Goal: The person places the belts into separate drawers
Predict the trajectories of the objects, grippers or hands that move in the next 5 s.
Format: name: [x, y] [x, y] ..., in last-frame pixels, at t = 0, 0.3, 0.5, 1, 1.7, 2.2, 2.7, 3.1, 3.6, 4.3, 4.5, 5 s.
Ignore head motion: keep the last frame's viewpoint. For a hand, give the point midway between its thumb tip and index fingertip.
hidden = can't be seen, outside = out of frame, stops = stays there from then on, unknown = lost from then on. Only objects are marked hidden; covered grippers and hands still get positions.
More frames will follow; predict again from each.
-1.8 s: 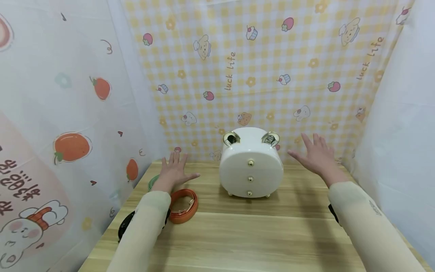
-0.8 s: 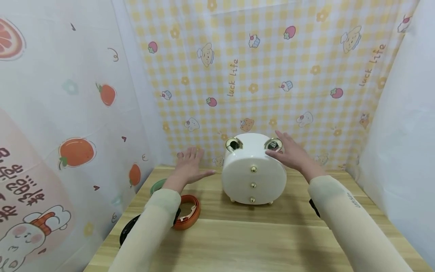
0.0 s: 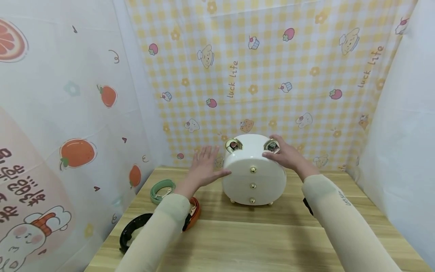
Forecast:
white arched drawer with gold knob: [254, 169] [254, 169] [254, 169] [254, 169] [254, 169] [250, 165] [248, 163] [247, 165] [246, 168] [246, 175] stops
left hand: [222, 158] [222, 159] [226, 160] [239, 165] [253, 172] [250, 165] [248, 164] [247, 167] [246, 173] [244, 183] [244, 185] [239, 184]

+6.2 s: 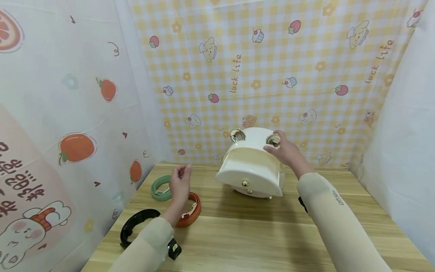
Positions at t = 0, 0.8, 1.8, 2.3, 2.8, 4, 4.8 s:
orange coiled belt: [186, 209] [186, 209] [187, 207] [189, 205] [189, 191] [199, 154] [229, 152]
left hand: [184, 166] [176, 196] [179, 213] [181, 211] [181, 196] [192, 155] [221, 151]

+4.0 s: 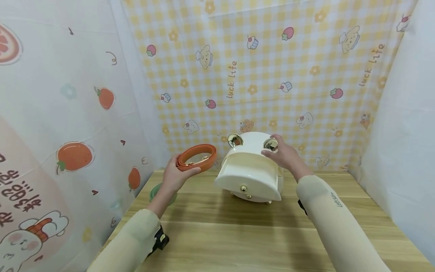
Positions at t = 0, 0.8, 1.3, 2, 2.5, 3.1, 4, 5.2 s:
orange coiled belt: [196, 159] [225, 157] [232, 160] [241, 164] [244, 165] [243, 171] [246, 169] [246, 169]
left hand: [190, 161] [218, 156] [226, 159] [234, 160] [238, 163] [237, 158] [222, 153] [230, 186]

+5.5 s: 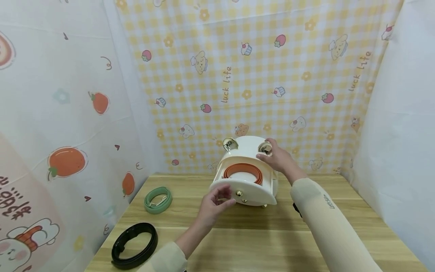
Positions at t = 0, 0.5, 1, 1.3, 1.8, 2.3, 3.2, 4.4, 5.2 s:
white arched drawer with gold knob: [243, 186] [242, 186] [243, 186] [243, 182] [244, 177] [244, 172] [245, 168] stops
left hand: [231, 195] [237, 197] [238, 195] [240, 192] [241, 184] [242, 178] [244, 171] [244, 170] [241, 181]

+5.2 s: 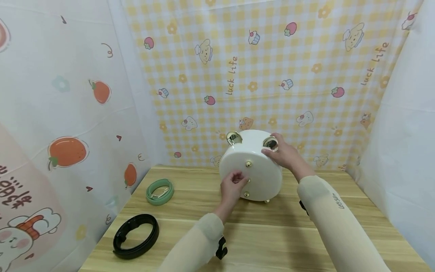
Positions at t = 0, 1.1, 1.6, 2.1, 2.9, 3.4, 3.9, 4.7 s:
white rectangular drawer with gold knob: [248, 181] [249, 182] [246, 187] [247, 191] [246, 194] stops
left hand: [244, 177] [247, 184] [245, 191] [244, 200] [242, 207] [241, 210] [239, 209] [204, 196]

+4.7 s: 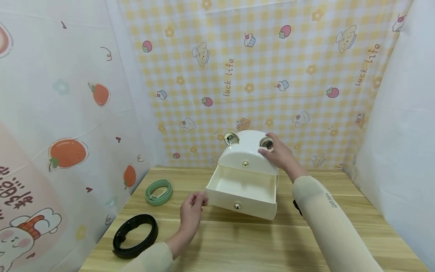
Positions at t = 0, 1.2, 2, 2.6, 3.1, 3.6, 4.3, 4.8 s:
black coiled belt: [135, 236] [135, 236] [136, 236] [139, 236] [144, 227] [148, 217] [155, 193] [166, 175]
left hand: [201, 195] [143, 204] [118, 231] [124, 240] [132, 232] [138, 222] [144, 196] [154, 178]

